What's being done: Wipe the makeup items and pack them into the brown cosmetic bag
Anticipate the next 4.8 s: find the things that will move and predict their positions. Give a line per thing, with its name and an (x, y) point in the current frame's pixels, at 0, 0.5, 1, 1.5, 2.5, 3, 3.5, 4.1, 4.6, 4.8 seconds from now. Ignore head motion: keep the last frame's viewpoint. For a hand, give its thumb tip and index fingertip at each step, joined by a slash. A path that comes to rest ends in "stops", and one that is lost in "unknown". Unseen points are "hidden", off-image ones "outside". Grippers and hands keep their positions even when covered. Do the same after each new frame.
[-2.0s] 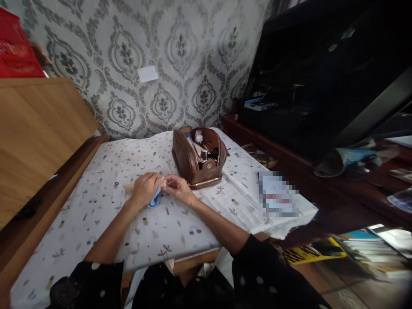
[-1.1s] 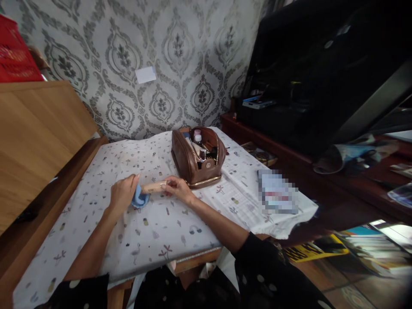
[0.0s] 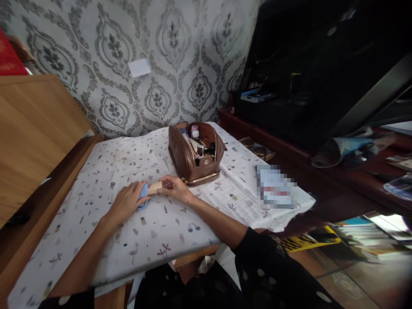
beige cosmetic tube: (151, 190) (148, 192) (156, 188) (147, 194) (151, 195) (143, 201) (150, 197) (145, 198) (142, 197) (143, 194)
light blue wiping cloth: (143, 196) (138, 198) (151, 193) (136, 200) (141, 199) (130, 206) (143, 200) (136, 204) (129, 205) (128, 202)
left hand: (147, 195)/(146, 185) (141, 197)/(141, 187) (160, 191)/(158, 186) (143, 196)/(140, 193) (148, 205)/(146, 196) (135, 209)/(136, 198) (147, 206)/(148, 196) (142, 208)/(140, 199) (136, 208)/(132, 201) (135, 204)/(132, 195)
right hand: (156, 192)/(159, 183) (155, 189)/(159, 186) (154, 194)/(157, 188) (153, 195)/(154, 187) (154, 199)/(152, 190) (152, 195)/(152, 191) (154, 199)/(152, 191) (154, 197)/(154, 189) (155, 193)/(154, 185) (157, 192)/(157, 183)

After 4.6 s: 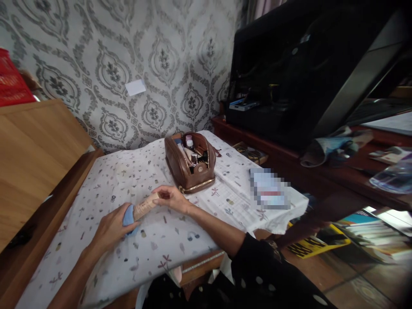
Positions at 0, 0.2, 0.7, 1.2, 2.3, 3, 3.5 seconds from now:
beige cosmetic tube: (142, 209) (142, 205) (163, 180) (194, 142) (191, 146) (190, 147) (192, 149)
light blue wiping cloth: (129, 217) (128, 214) (144, 169) (153, 141) (156, 190) (158, 191) (160, 192)
left hand: (135, 219)/(132, 213) (134, 216)/(131, 206) (149, 159)/(139, 168) (153, 133)/(152, 142) (159, 183)/(155, 190) (162, 184)/(158, 192) (163, 186)/(160, 190)
right hand: (153, 203)/(153, 195) (154, 201)/(154, 193) (179, 190)/(183, 178) (204, 153)/(207, 149) (195, 147)/(194, 148) (202, 146)/(198, 143) (209, 145)/(208, 141)

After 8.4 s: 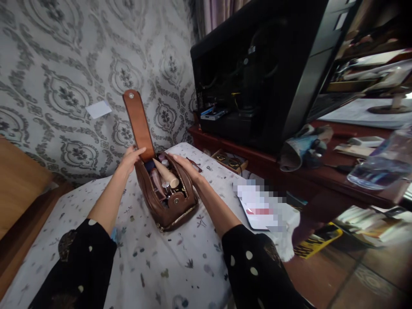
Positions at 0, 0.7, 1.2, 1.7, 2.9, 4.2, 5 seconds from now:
left hand: (146, 149)/(144, 144) (150, 162)/(157, 154) (150, 179)/(165, 164) (150, 183)/(163, 164) (167, 201)/(165, 175) (139, 162)/(143, 164) (145, 157)/(144, 159)
right hand: (172, 156)/(167, 155) (169, 181)/(168, 162) (176, 184)/(173, 167) (172, 197)/(176, 183) (172, 182)/(177, 167) (153, 200)/(169, 174) (155, 198)/(168, 176)

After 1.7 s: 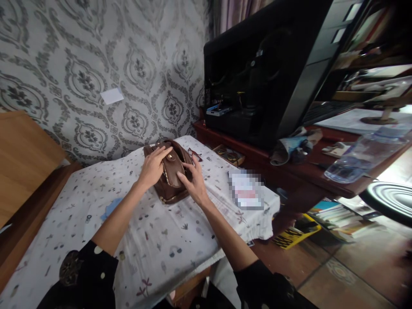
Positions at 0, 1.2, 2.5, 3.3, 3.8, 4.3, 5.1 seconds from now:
left hand: (159, 162)/(171, 148) (173, 177)/(173, 156) (149, 145)/(152, 148) (153, 143)/(151, 145) (151, 138)/(149, 138) (164, 140)/(160, 140) (162, 133)/(158, 136)
right hand: (178, 173)/(181, 165) (178, 162)/(183, 151) (160, 176)/(176, 156) stops

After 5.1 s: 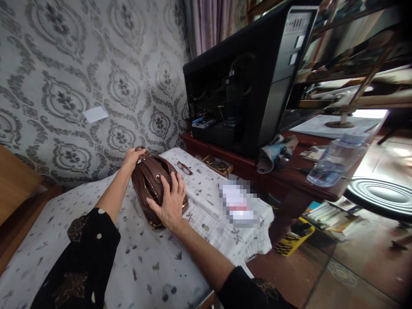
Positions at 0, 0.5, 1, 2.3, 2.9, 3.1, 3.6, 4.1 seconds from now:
right hand: (148, 197)/(161, 177) (149, 197)/(161, 176) (148, 197)/(161, 176) (141, 192)/(155, 168) (142, 192)/(153, 171) (143, 191)/(154, 171) (150, 190)/(157, 173) (152, 190)/(156, 172)

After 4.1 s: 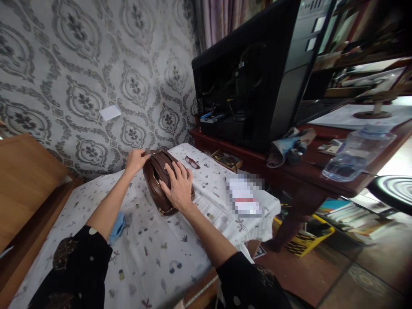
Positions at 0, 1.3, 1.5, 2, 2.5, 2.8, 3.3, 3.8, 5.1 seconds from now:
left hand: (149, 156)/(146, 160) (161, 148)/(159, 151) (162, 148)/(160, 152) (152, 154)/(150, 156) (149, 158)/(148, 162) (151, 157)/(151, 159) (163, 152)/(159, 156) (162, 156)/(160, 155) (148, 165)/(148, 164)

